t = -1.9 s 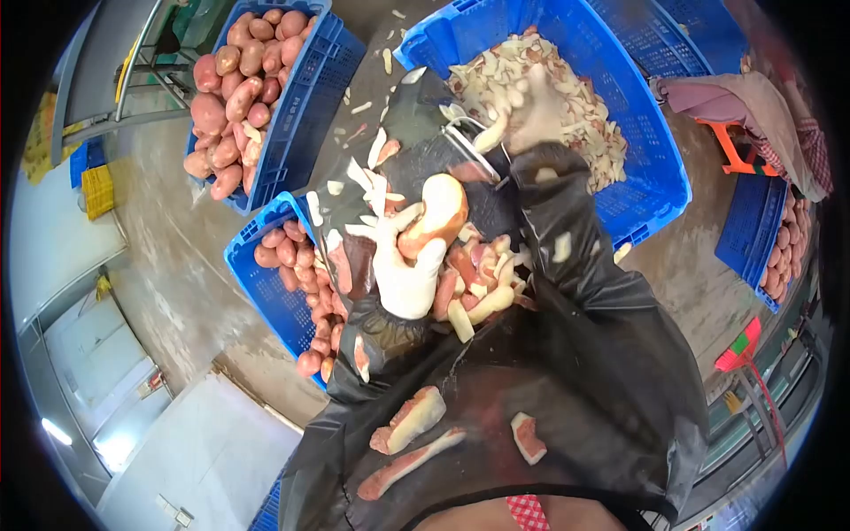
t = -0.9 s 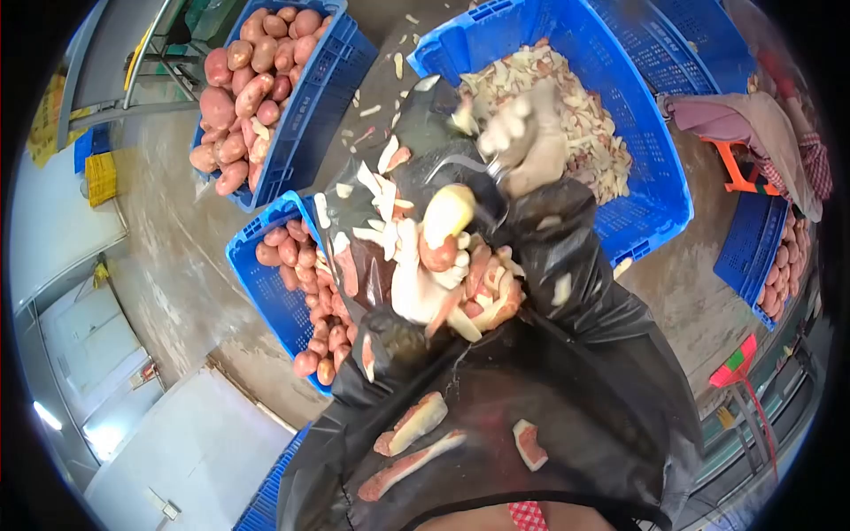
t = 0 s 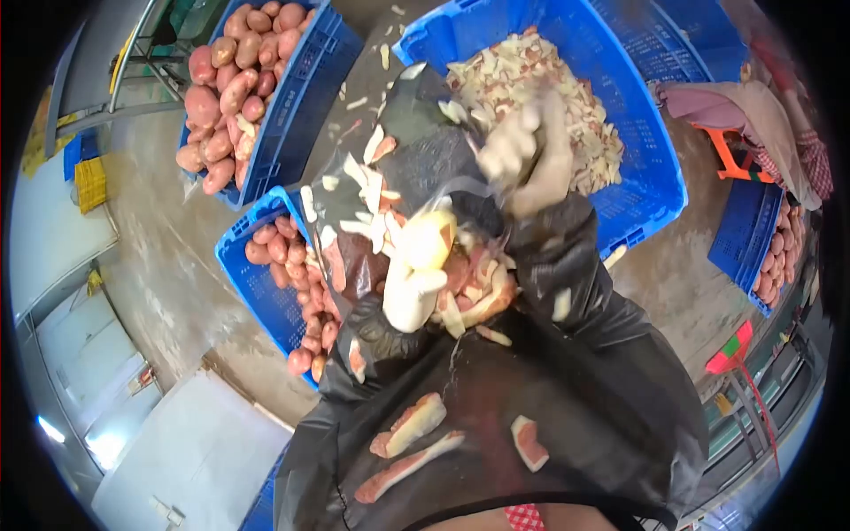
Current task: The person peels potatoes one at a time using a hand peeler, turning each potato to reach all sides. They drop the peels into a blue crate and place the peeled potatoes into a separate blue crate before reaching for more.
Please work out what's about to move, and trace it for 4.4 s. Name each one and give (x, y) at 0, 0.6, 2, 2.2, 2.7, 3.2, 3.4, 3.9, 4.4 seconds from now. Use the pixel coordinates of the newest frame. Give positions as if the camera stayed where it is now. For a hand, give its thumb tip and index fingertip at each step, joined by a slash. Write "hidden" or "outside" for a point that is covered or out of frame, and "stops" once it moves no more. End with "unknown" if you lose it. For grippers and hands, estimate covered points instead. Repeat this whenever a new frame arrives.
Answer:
metal hand peeler: (486, 194) (486, 190) (476, 239) (497, 175) (463, 245) (488, 151) (462, 251) (460, 237) (466, 243)
red-skinned potato: (428, 239) (413, 233) (451, 256) (445, 246) (434, 245) (446, 266) (438, 258) (444, 262) (442, 266)
left hand: (446, 278)/(435, 215) (444, 249)/(396, 195) (476, 293)/(460, 207) (459, 283)/(444, 200) (402, 231)/(430, 210) (438, 257)/(438, 222) (416, 247)/(424, 217) (408, 248)/(431, 220) (424, 261)/(433, 225)
right hand: (562, 99)/(539, 131) (562, 104)/(533, 123) (483, 132)/(480, 159) (561, 101)/(532, 134) (521, 131)/(493, 164) (585, 98)/(553, 121) (511, 133)/(489, 173) (487, 134)/(476, 167) (507, 134)/(488, 168)

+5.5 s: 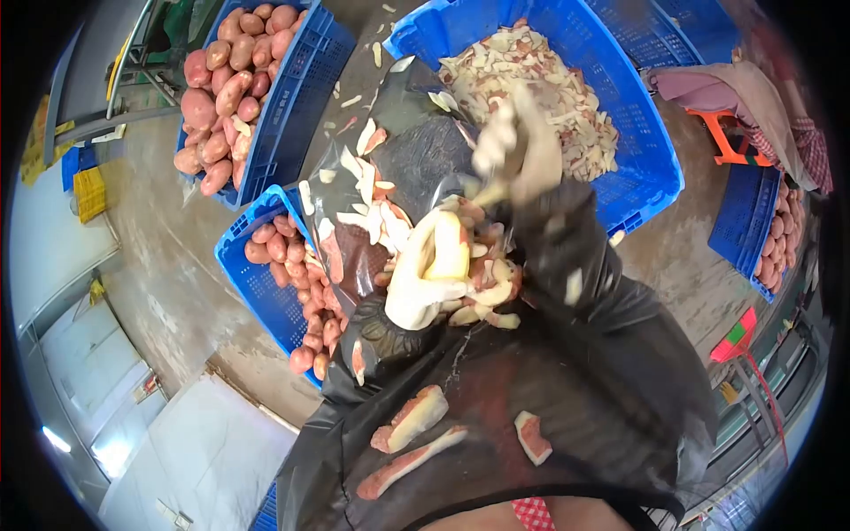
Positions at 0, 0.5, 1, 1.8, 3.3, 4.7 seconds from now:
metal hand peeler: (475, 189) (454, 232) (474, 174) (478, 188) hidden (472, 183)
left hand: (471, 292)/(458, 211) (473, 294)/(462, 249) (442, 267)/(447, 223) (433, 248)/(429, 205) (81, 250)/(65, 243) (455, 230)/(421, 185)
right hand: (502, 105)/(494, 131) (466, 118)/(455, 152) (524, 92)/(503, 118) (526, 72)/(508, 96) (421, 89)/(413, 113) (531, 76)/(498, 117)

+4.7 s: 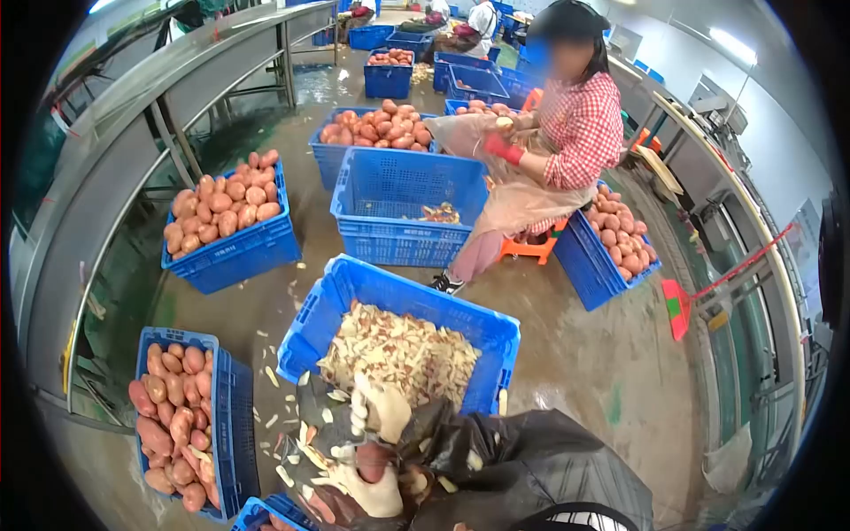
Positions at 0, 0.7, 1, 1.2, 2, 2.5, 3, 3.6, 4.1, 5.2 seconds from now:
metal hand peeler: (369, 438) (367, 437) (363, 411) (361, 411) (356, 414) (356, 433) (360, 446) (369, 421) (341, 402) (353, 407)
red-skinned potato: (373, 461) (367, 463) (365, 459) (362, 459) (351, 464) (354, 460) (357, 467) (369, 470) (342, 446) (355, 457)
left hand: (386, 467)/(350, 454) (387, 461)/(344, 445) (378, 464)/(347, 452) (365, 466)/(347, 455) (379, 474)/(344, 444) (363, 471)/(341, 446) (338, 472)/(344, 457) (361, 482)/(352, 458) (367, 453)/(321, 438) (374, 471)/(340, 436)
right hand: (362, 372)/(360, 401) (362, 373)/(354, 389) (367, 355)/(367, 374) (369, 355)/(365, 373) (354, 349)/(358, 369) (352, 368)/(351, 393) (353, 368)/(351, 389) (353, 366)/(352, 383) (358, 349)/(353, 366) (354, 355)/(349, 376)

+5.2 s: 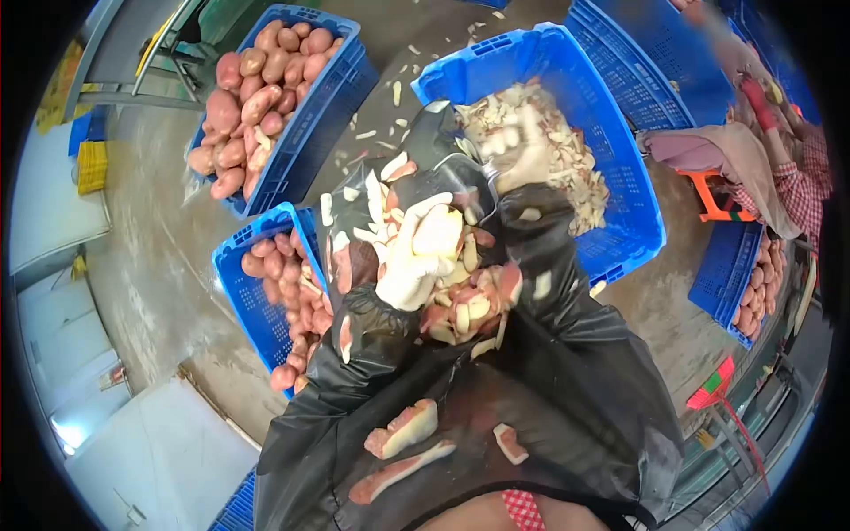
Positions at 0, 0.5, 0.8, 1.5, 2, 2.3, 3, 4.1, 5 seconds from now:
metal hand peeler: (482, 174) (461, 227) (467, 224) (460, 240) (488, 191) (475, 227) (491, 188) (481, 194) hidden
red-skinned potato: (438, 235) (446, 250) (442, 249) (437, 251) (445, 261) (444, 253) (440, 254) (434, 286) hidden
dark gray cloth: (438, 183) (438, 183) (438, 183) (438, 183) (438, 183) (438, 183) (438, 183) (438, 183) (443, 214)
bunch of potato peels: (469, 300) (469, 300) (469, 300) (469, 300) (469, 300) (469, 300) (469, 300) (469, 300) (459, 315)
left hand: (447, 270)/(440, 196) (451, 277)/(457, 222) (449, 278)/(442, 217) (436, 263)/(439, 229) (464, 295)/(453, 240) (446, 292)/(457, 230) (444, 272)/(444, 233) (413, 276)/(436, 263) (449, 356)/(410, 288)
right hand: (532, 118)/(509, 136) (489, 130)/(473, 156) (533, 124)/(510, 143) (532, 143)/(513, 169) (527, 128)/(504, 148) (529, 135)/(505, 150) (540, 129)/(518, 141) (526, 136)/(509, 151) (485, 247)/(494, 221)

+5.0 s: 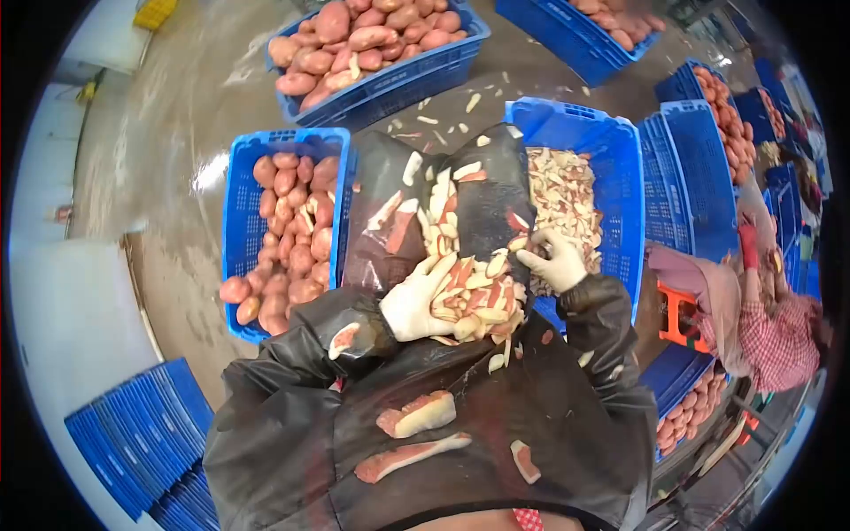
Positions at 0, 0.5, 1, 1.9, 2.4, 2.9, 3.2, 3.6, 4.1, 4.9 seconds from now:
metal hand peeler: hidden hidden hidden (676, 393) (492, 164) (442, 117) (471, 110) (526, 229) (524, 230) (510, 235)
large red-skinned potato: (332, 23) (332, 23) (332, 23) (332, 23) (332, 23) (332, 19) (359, 52) (487, 249) (482, 239) (473, 236)
dark gray cloth: (489, 215) (517, 195) (631, 230) (597, 365) (490, 203) stops
bunch of potato peels: (475, 299) (539, 277) hidden hidden hidden hidden hidden hidden hidden hidden
left hand: (458, 329)/(452, 255) (535, 326)/(552, 250) (414, 152)/(418, 150) (517, 424)/(527, 405) (317, 152)/(311, 140) (346, 26)/(315, 10) (374, 24)/(367, 13) (488, 285)/(490, 217) (503, 270)/(496, 217) (479, 241)/(481, 200)
right hand: (523, 253)/(535, 238) (586, 234)/(588, 221) (671, 244)/(674, 228) (647, 371)/(669, 348) (480, 138)/(468, 129) (479, 94)/(467, 103) (551, 85)/(515, 93) (596, 190)/(571, 202) (601, 214)/(580, 220) (592, 209)/(570, 217)

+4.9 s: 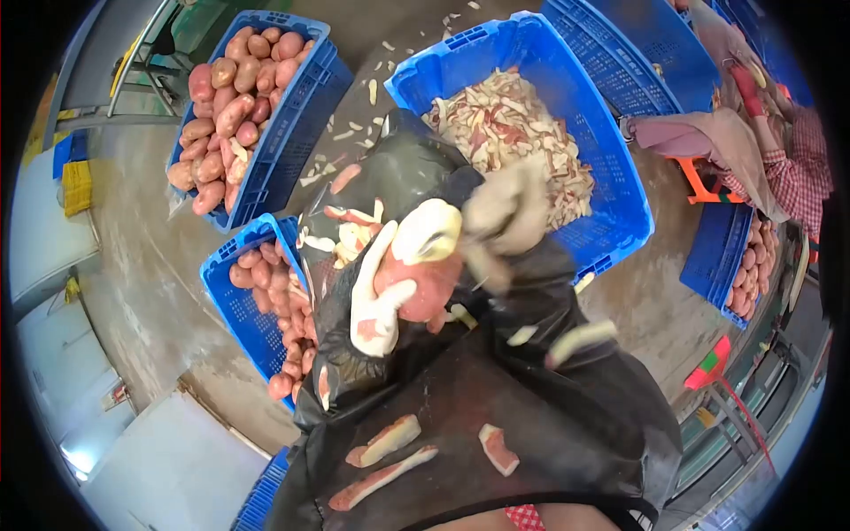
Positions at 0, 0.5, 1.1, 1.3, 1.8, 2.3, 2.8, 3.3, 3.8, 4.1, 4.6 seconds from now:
metal hand peeler: (458, 236) (450, 243) (479, 206) (476, 230) (481, 179) (482, 208) (448, 248) (452, 259) (470, 222) (485, 229) (487, 209)
large red-skinned potato: (420, 262) (427, 277) (432, 268) (435, 263) (428, 259) (430, 262) (422, 258) (418, 258) (427, 262) (442, 277) (425, 279)
left hand: (412, 285)/(397, 229) (379, 275)/(410, 252) (443, 311)/(408, 254) (417, 296)/(415, 261) (445, 298)/(408, 238) (442, 294)/(400, 229) (396, 280)/(405, 242) (374, 265)/(411, 247) (434, 300)/(408, 233) (444, 300)/(429, 249) (430, 300)/(419, 252)
right hand: (539, 147)/(517, 175) (542, 150)/(517, 182) (532, 151)/(518, 169) (548, 141)/(524, 166) (543, 128)/(518, 155) (533, 153)/(516, 181) (527, 160)/(510, 185) (528, 157)/(513, 187) (535, 143)/(514, 164) (534, 154)/(518, 176) (547, 164)/(527, 189)

